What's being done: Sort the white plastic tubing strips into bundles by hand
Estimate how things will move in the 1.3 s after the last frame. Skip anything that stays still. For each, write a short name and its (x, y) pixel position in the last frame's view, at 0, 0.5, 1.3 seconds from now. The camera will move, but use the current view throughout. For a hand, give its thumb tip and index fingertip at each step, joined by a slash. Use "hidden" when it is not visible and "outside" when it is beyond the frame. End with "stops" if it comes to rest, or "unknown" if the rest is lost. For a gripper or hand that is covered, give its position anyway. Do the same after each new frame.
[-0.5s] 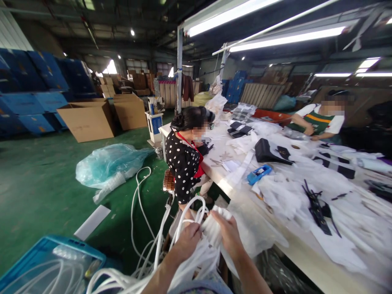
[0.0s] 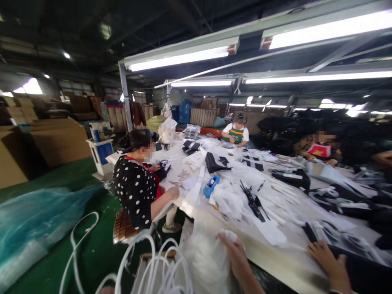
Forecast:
bundle of short white strips: (229, 241) (252, 241) (212, 226)
translucent white plastic bag: (206, 257) (218, 235) (226, 242)
right hand: (218, 235)/(218, 243) (245, 227)/(246, 228) (215, 228)/(216, 222)

